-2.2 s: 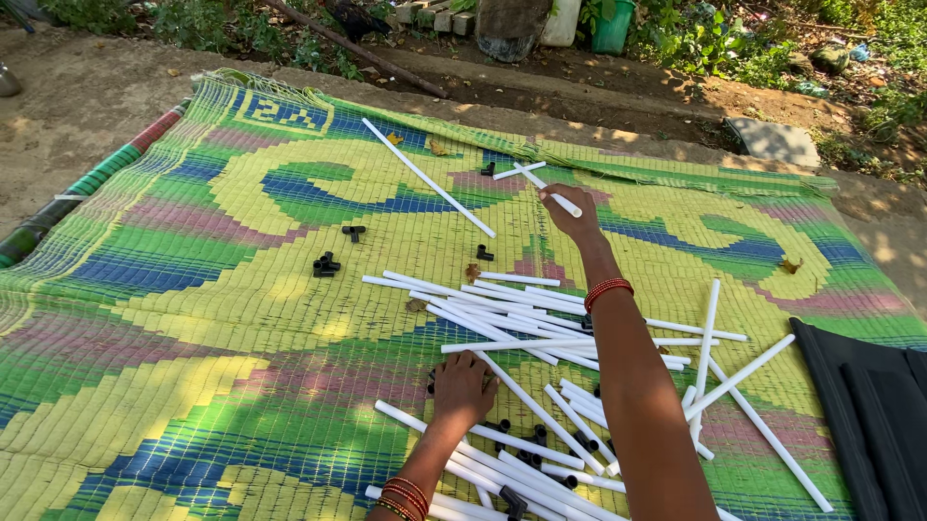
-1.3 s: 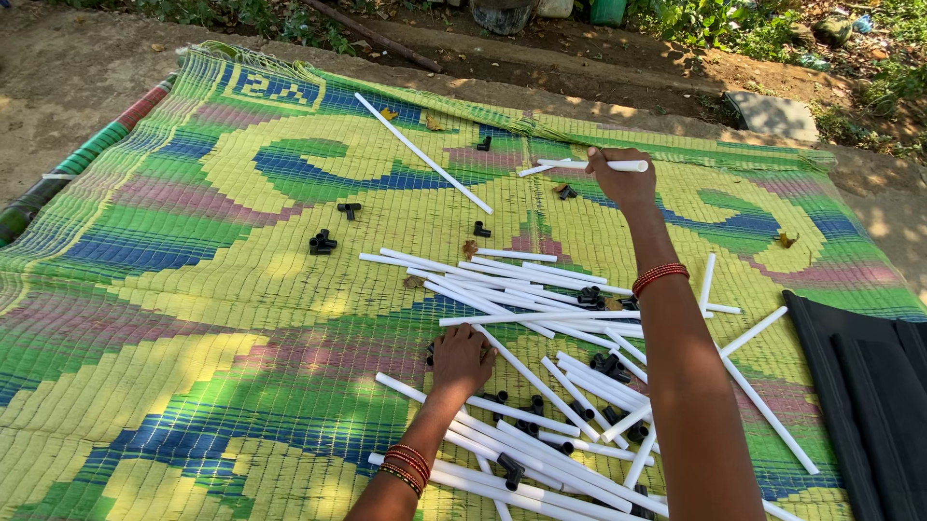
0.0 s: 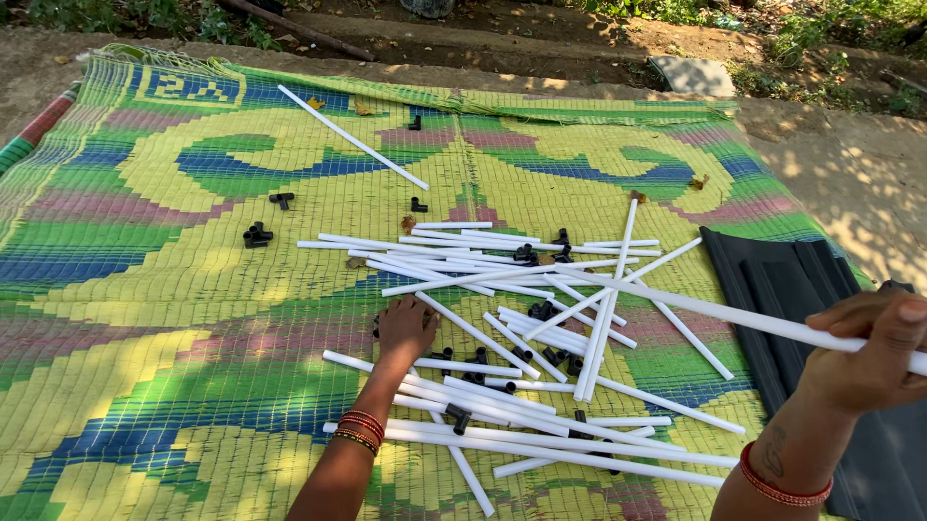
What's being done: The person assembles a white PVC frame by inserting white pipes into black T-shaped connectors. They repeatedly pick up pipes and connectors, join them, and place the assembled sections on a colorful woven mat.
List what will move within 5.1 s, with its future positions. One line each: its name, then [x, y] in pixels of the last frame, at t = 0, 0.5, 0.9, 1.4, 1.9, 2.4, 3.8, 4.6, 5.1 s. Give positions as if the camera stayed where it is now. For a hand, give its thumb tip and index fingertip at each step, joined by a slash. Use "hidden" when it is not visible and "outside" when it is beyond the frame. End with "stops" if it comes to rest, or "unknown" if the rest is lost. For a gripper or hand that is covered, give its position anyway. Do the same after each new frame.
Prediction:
long white pipe: [739, 317] [700, 253] [609, 217] [457, 92] [434, 118] [455, 68] [466, 120] [461, 114] [436, 144]
long white pipe: [352, 139] [352, 139] [352, 139] [352, 139] [352, 139] [352, 139] [352, 139] [319, 150] [291, 155]
black plastic connector: [416, 123] [416, 123] [416, 123] [416, 123] [397, 125] [401, 128] [389, 129] [335, 142] [306, 156]
right hand: [880, 290]/[834, 297] [722, 228]/[708, 249] [743, 223]/[720, 231] [467, 98]/[469, 91] [438, 117]/[439, 113] [464, 79]/[454, 79] [474, 121]/[472, 116] [476, 121]/[472, 119] [473, 146]/[469, 144]

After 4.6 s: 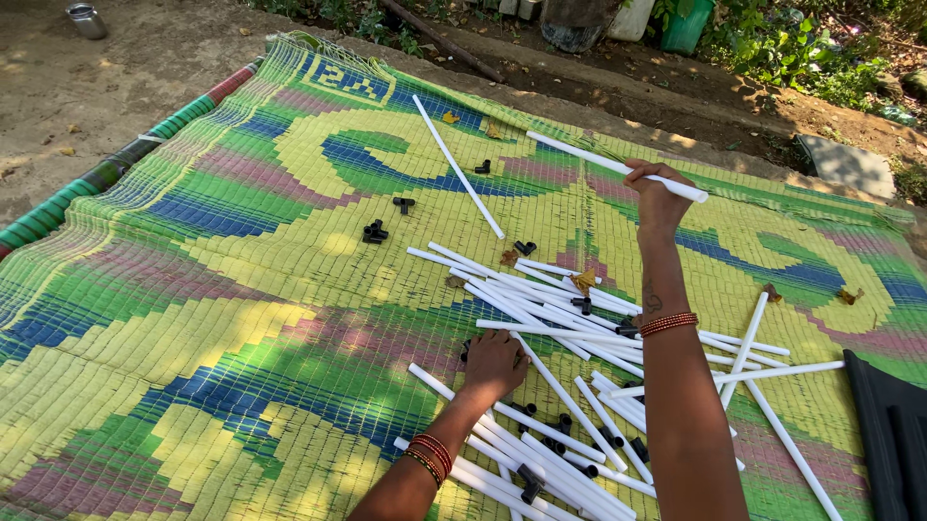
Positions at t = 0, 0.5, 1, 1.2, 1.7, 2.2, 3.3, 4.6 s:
long white pipe: [617, 166] [578, 190] [560, 175] [526, 185] [585, 232] [839, 349] [738, 397] [679, 438]
long white pipe: [456, 168] [432, 168] [402, 168] [410, 164] [376, 160] [416, 185] [439, 175] [738, 502]
black plastic connector: [482, 168] [448, 174] [385, 184] [376, 181] stops
left hand: [526, 359]/[517, 358] [525, 358]/[515, 358] [527, 357]/[517, 356] [529, 358]/[519, 356] [530, 354]/[523, 351] outside [423, 234]/[425, 231] [498, 351]/[511, 356]
right hand: [631, 176]/[628, 175] [616, 200]/[614, 198] [596, 190]/[598, 188] [557, 198]/[557, 197] [650, 250]/[654, 255] [834, 446]/[828, 453] [798, 469]/[793, 467] [780, 515]/[795, 499]

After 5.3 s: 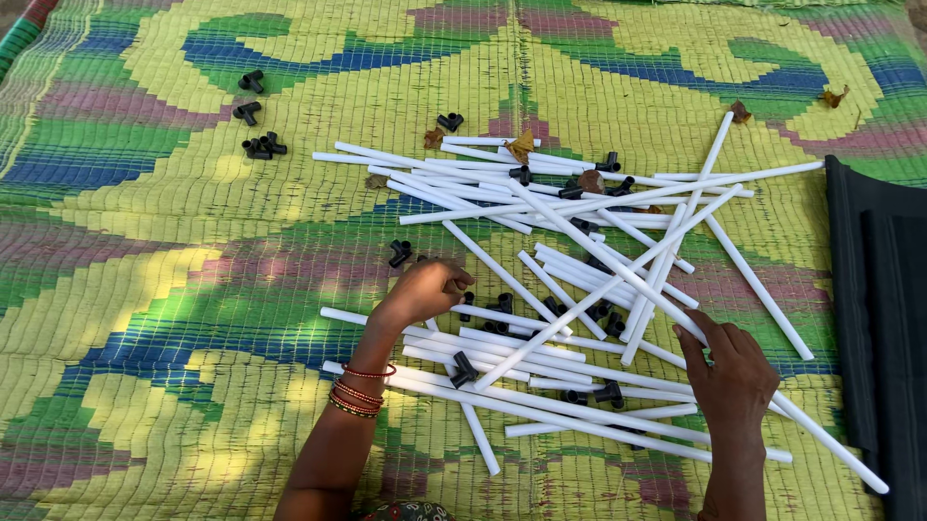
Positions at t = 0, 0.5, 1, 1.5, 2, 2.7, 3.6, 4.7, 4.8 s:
long white pipe: [688, 324] [696, 340] [735, 374] [737, 379] [740, 386] [723, 377] [716, 381] [710, 377] [705, 377]
black plastic connector: [450, 285] [464, 268] [438, 240] [446, 252] [449, 240] [429, 241] [431, 235] [434, 241] [431, 243]
left hand: [462, 299]/[469, 283] [476, 275]/[481, 260] [451, 248]/[450, 227] [446, 253]/[456, 227] [448, 246]/[453, 230] [431, 249]/[441, 241] [432, 241]/[441, 232] [441, 239]/[432, 211] [441, 238]/[430, 209]
right hand: [679, 328]/[691, 315] [671, 334]/[682, 320] [663, 347]/[673, 334] [666, 344]/[676, 329] [663, 347]/[672, 333] [659, 351]/[668, 336] [655, 354]/[663, 340] [648, 351]/[657, 337] [647, 352]/[656, 337]

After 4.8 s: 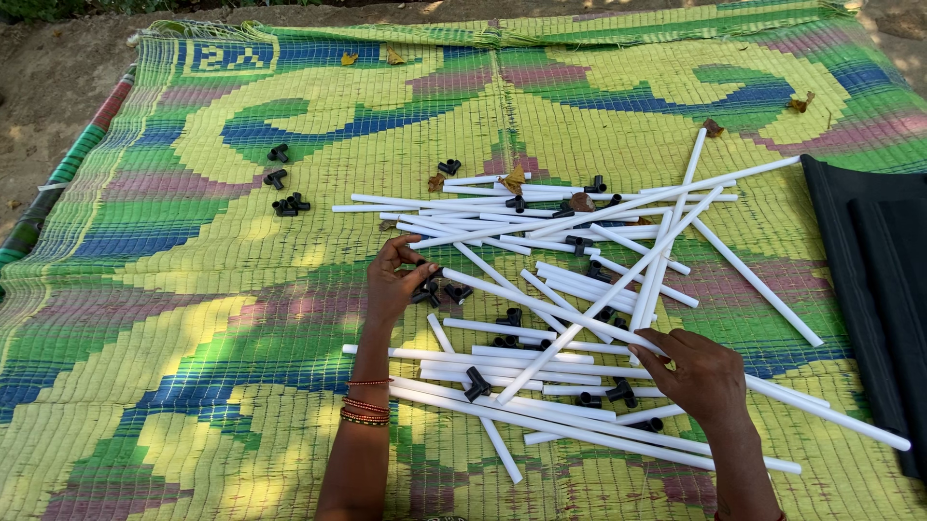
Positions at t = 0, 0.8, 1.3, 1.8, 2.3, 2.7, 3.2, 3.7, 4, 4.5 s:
long white pipe: [672, 356] [658, 357] [657, 361] [629, 369] [562, 347] [446, 289] [398, 286] [434, 292] [448, 302] [441, 302]
black plastic connector: [427, 274] [420, 275] [418, 284] [410, 285] [340, 287] [218, 373] [178, 385] [214, 349] [236, 336] [238, 331]
black plastic connector: [597, 271] [597, 271] [597, 271] [597, 271] [597, 271] [597, 271] [589, 262] [671, 297] [683, 306] [684, 294]
left hand: [433, 266]/[421, 241] [411, 246]/[417, 248] [417, 255]/[425, 252] [410, 255]/[421, 245] [487, 301]/[479, 277] [451, 301]/[458, 282] [399, 298]/[404, 272] [428, 306]/[436, 284] [441, 314]/[449, 295] [441, 312]/[447, 293]
right hand: [634, 349]/[641, 334] [624, 351]/[632, 337] [624, 357]/[632, 344] [602, 362]/[604, 363] [546, 355]/[553, 338] [634, 273]/[631, 260] [588, 263]/[590, 250] [691, 290]/[678, 285] [704, 294]/[699, 297] [680, 297]/[702, 298]

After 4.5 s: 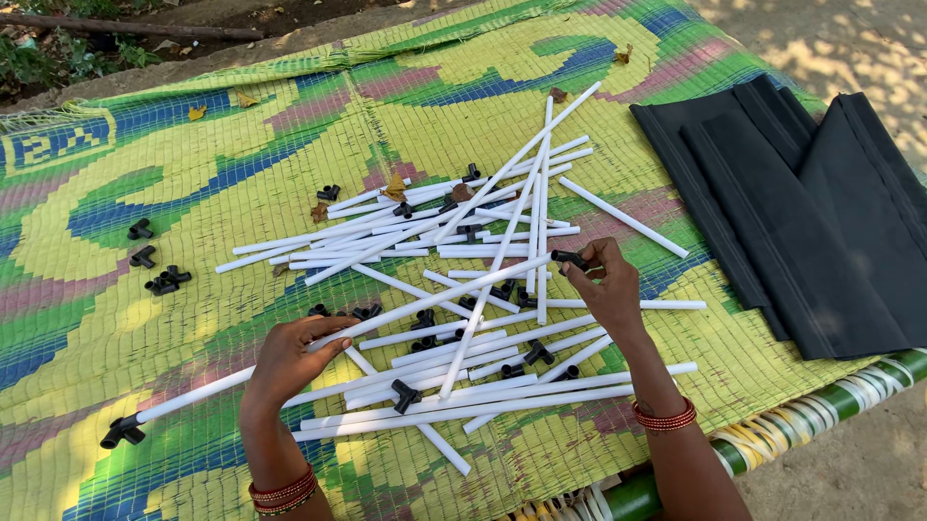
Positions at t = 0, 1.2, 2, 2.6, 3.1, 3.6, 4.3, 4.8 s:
long white pipe: [350, 333] [340, 332] [381, 330] stops
black plastic connector: [123, 430] [114, 457] [148, 422] [151, 419] [158, 415] [151, 416] stops
black plastic connector: [571, 260] [580, 240] [597, 274] stops
left hand: [353, 343]/[355, 322] [353, 338]/[354, 321] [380, 340]/[382, 323] [385, 343]/[384, 326] [382, 340]/[384, 319] [379, 341]/[381, 322] stops
right hand: [568, 265]/[586, 260] [582, 252]/[579, 228] [572, 279]/[599, 266] [595, 268]/[604, 253] [591, 271]/[592, 246] [591, 271]/[585, 251] [593, 279]/[582, 258] [593, 279]/[580, 259]

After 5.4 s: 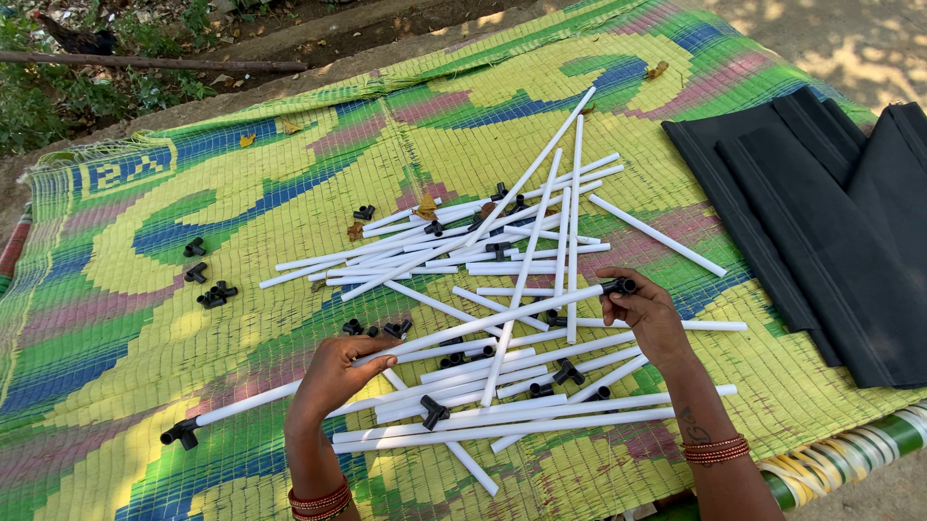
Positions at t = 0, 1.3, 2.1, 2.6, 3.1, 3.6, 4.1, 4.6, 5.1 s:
long white pipe: [403, 349] [423, 351] [413, 367] [411, 369] [381, 382] [396, 381] [396, 376] [400, 379] [392, 380]
black plastic connector: [181, 433] [186, 426] [163, 441] [157, 445] [116, 473] [149, 443] [129, 473] [141, 466] [148, 471]
black plastic connector: [618, 287] [647, 297] [637, 310] [630, 315] [595, 330] [601, 322] [600, 321] [601, 326] [612, 317]
left hand: [394, 363]/[397, 346] [428, 356]/[428, 346] [440, 368]/[439, 352] [438, 370]/[436, 356] [427, 379]/[430, 364] [448, 385]/[450, 368] [430, 377]/[431, 363] [439, 381]/[439, 365] [439, 373]/[439, 358]
right hand: [613, 295]/[599, 275] [623, 288]/[624, 301] [607, 299]/[622, 322] [602, 307]/[593, 309] [598, 333]/[584, 295] [596, 295]/[580, 305] [597, 311]/[588, 303] [592, 305]/[593, 318] [615, 286]/[605, 306]

